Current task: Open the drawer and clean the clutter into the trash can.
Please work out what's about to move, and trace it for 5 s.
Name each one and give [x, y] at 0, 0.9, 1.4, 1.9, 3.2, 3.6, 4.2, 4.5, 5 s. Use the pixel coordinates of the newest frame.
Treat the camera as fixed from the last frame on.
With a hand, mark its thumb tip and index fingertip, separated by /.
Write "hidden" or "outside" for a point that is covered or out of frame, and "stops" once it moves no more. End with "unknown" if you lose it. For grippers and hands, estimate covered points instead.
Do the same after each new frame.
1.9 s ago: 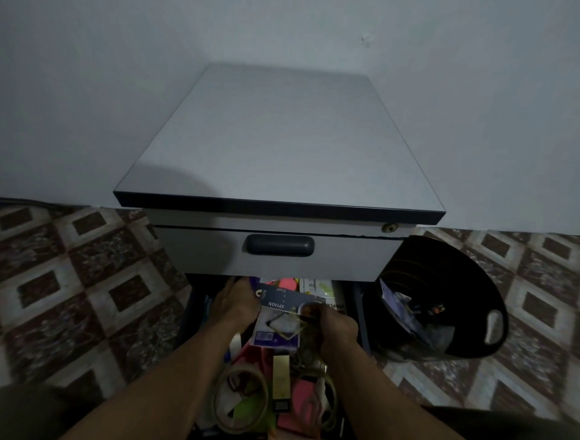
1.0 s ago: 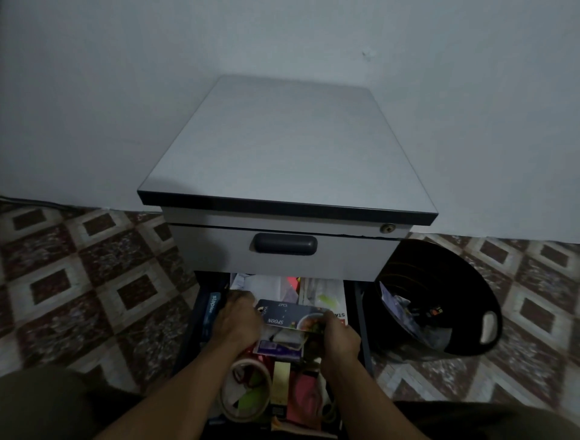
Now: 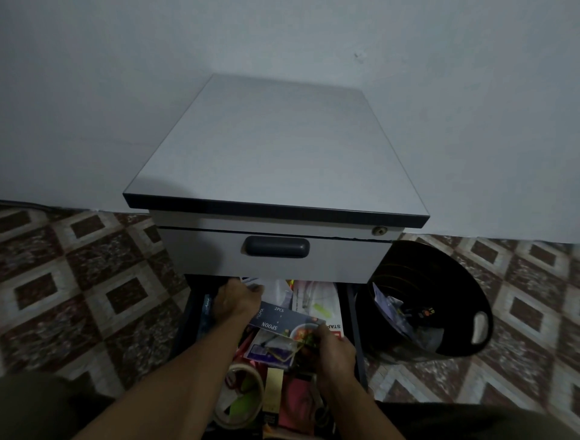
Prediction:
dark blue spoon package: [285, 323] [276, 327] [266, 356] [264, 357] [281, 354] [281, 353] [279, 353] [281, 355] [285, 343]
white and purple wrapper: [272, 347] [255, 315] [245, 349] [245, 350] [263, 350] [262, 352] [257, 353] [259, 354] [265, 347]
white and pink stapler package: [318, 305] [318, 305] [300, 326] [297, 326] [310, 319] [308, 319] [310, 323] [311, 325] [314, 314]
small white wrapper with blue print: hidden hidden [247, 286] [247, 286] [247, 286] [243, 282] [229, 306] [221, 320] [223, 312]
left hand: [259, 285]/[245, 291] [237, 299]/[236, 305] [251, 336]/[240, 336] [253, 345]/[244, 345] [262, 302]/[253, 304] [256, 307]/[242, 293] [212, 328]/[199, 303] [219, 329]/[211, 305] [220, 329]/[215, 326]
right hand: [312, 329]/[311, 332] [309, 328]/[320, 327] [294, 365]/[292, 358] [281, 369]/[287, 358] [307, 366]/[305, 352] [306, 364]/[303, 353] [307, 365]/[303, 352] [309, 366]/[305, 354] [313, 355]/[310, 341]

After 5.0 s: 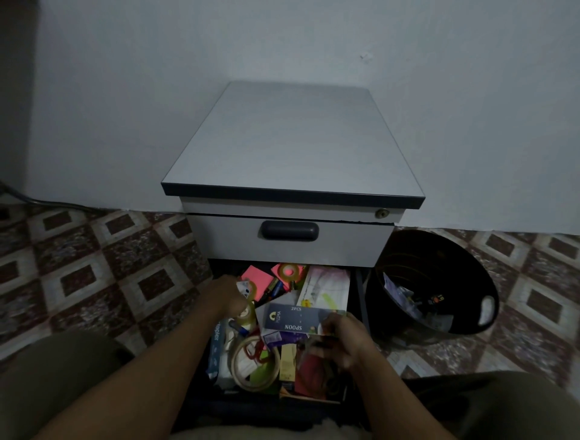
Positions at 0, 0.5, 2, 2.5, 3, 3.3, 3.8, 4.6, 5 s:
dark blue spoon package: [299, 319] [299, 318] [299, 314] [300, 307] [307, 307] [307, 307] [304, 315] [307, 314] [303, 326]
white and purple wrapper: [281, 318] [280, 318] [281, 314] [281, 313] [288, 308] [285, 307] [283, 309] [288, 311] [282, 321]
light blue plastic wrapper: [216, 349] [216, 349] [219, 370] [223, 352] [281, 356] [279, 367] [278, 356] [250, 334] [244, 338]
small white wrapper with blue print: [244, 289] [235, 341] [247, 321] [244, 303] [288, 325] [295, 331] [303, 337] [263, 294] [261, 295]
left hand: [242, 305]/[237, 303] [223, 326]/[221, 333] [250, 340]/[245, 316] [241, 315]/[239, 317] [281, 331]/[283, 328] [299, 344]/[294, 336] [301, 341]/[297, 332] [269, 313]/[273, 321] [274, 301]/[276, 318]

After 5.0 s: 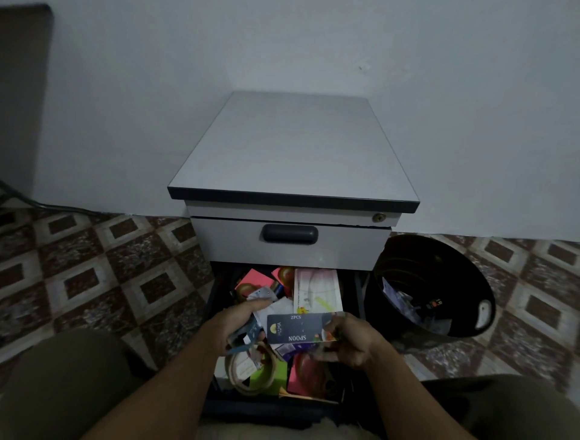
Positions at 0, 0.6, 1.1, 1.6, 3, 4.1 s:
dark blue spoon package: [302, 327] [305, 325] [290, 363] [278, 367] [443, 316] hidden
white and purple wrapper: [281, 322] [267, 316] [247, 308] [249, 312] [348, 313] [435, 303]
white and pink stapler package: [317, 292] [324, 292] [301, 320] [297, 319] [443, 285] hidden
light blue plastic wrapper: [245, 336] [235, 329] [220, 314] [221, 316] [291, 315] [392, 310]
small white wrapper with blue print: [261, 297] [242, 289] [222, 274] [225, 276] [313, 273] [405, 262]
left hand: [274, 302]/[275, 319] [249, 303]/[242, 308] [228, 284]/[222, 292] [231, 289]/[224, 295] [324, 291]/[320, 304] [414, 279]/[405, 279]
right hand: [326, 338]/[315, 325] [327, 332]/[319, 320] [315, 359]/[308, 354] [308, 351]/[303, 358] [485, 308]/[485, 305] [479, 272]/[471, 275]

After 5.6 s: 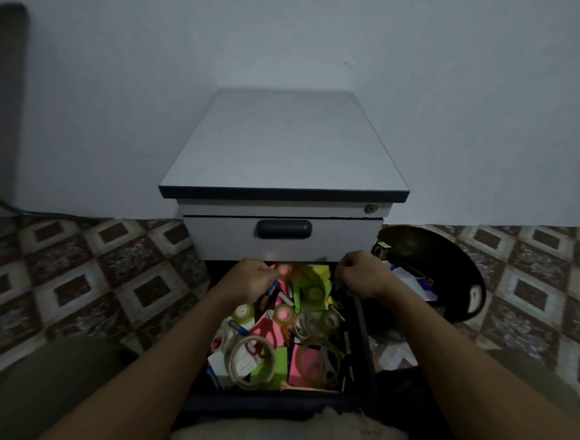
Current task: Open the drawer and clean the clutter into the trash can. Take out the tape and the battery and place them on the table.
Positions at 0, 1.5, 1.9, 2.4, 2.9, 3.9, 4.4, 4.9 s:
wide cream masking tape roll: [250, 362] [257, 341] [249, 286] [219, 169] [227, 131] [233, 119] stops
large thin yellow tape roll: [318, 363] [313, 345] [305, 289] [309, 186] [295, 140] [272, 126] [273, 125] [276, 126]
left hand: [278, 272]/[274, 284] [243, 326]/[240, 328] [241, 273]/[237, 269] [203, 156]/[197, 159] [212, 122]/[204, 133] [233, 114]/[220, 113] [222, 116]/[213, 102] [248, 156]/[248, 155]
right hand: [340, 270]/[338, 278] [322, 320]/[323, 312] [322, 272]/[329, 268] [332, 169]/[335, 173] [317, 135]/[323, 130] [275, 125]/[283, 134] [281, 122]/[286, 122] [302, 166]/[298, 161]

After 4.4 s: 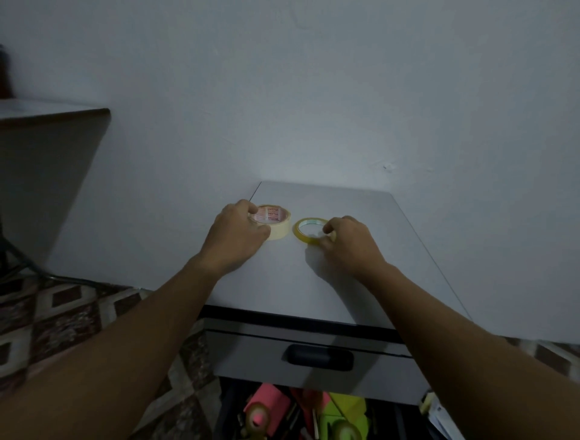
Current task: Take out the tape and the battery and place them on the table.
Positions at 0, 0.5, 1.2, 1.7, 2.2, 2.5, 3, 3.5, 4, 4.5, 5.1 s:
small yellow tape roll: outside outside hidden hidden hidden hidden [285, 374] [261, 255] [244, 249] [242, 250] [254, 250]
small yellow tape roll: outside outside outside outside outside outside [341, 383] [328, 263] [321, 255] stops
left hand: [264, 226]/[255, 209] [291, 286]/[290, 282] outside outside outside outside [303, 387]/[300, 354] [272, 262]/[262, 236] [255, 252]/[239, 237] [255, 256]/[235, 242] [269, 256]/[247, 243]
right hand: [323, 234]/[327, 231] [350, 298]/[344, 289] outside outside outside outside [328, 399]/[334, 356] [321, 270]/[331, 257] [311, 260]/[329, 243] stops

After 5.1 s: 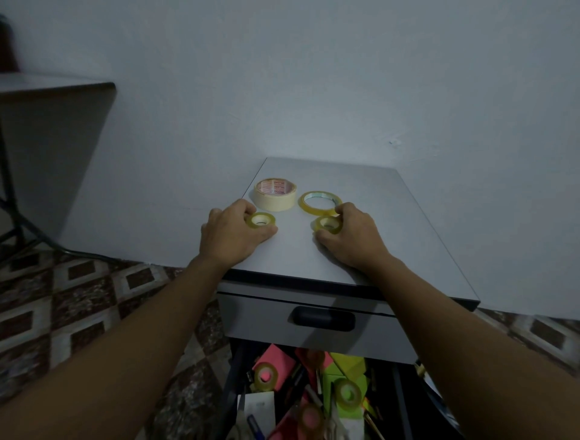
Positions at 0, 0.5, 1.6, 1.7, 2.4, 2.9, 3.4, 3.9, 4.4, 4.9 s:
small yellow tape roll: [266, 375] [266, 375] hidden hidden hidden hidden [280, 404] [282, 408] stops
small yellow tape roll: [310, 417] [310, 417] [310, 417] [310, 417] [311, 414] [309, 415] [327, 424] stops
left hand: [276, 225]/[255, 213] [275, 231]/[271, 234] [279, 390]/[272, 358] [276, 388]/[272, 360] [320, 363]/[310, 362] [319, 365]/[306, 356] [285, 409]/[271, 402] [289, 421]/[280, 396] [289, 423]/[283, 396] [286, 425]/[282, 412]
right hand: [318, 227]/[337, 213] [342, 239]/[344, 235] [333, 421]/[345, 387] [334, 420]/[346, 386] [302, 431]/[313, 401] [299, 439]/[316, 413] [311, 437]/[329, 404] [313, 433]/[328, 404] [311, 435]/[325, 400] [312, 438]/[328, 405]

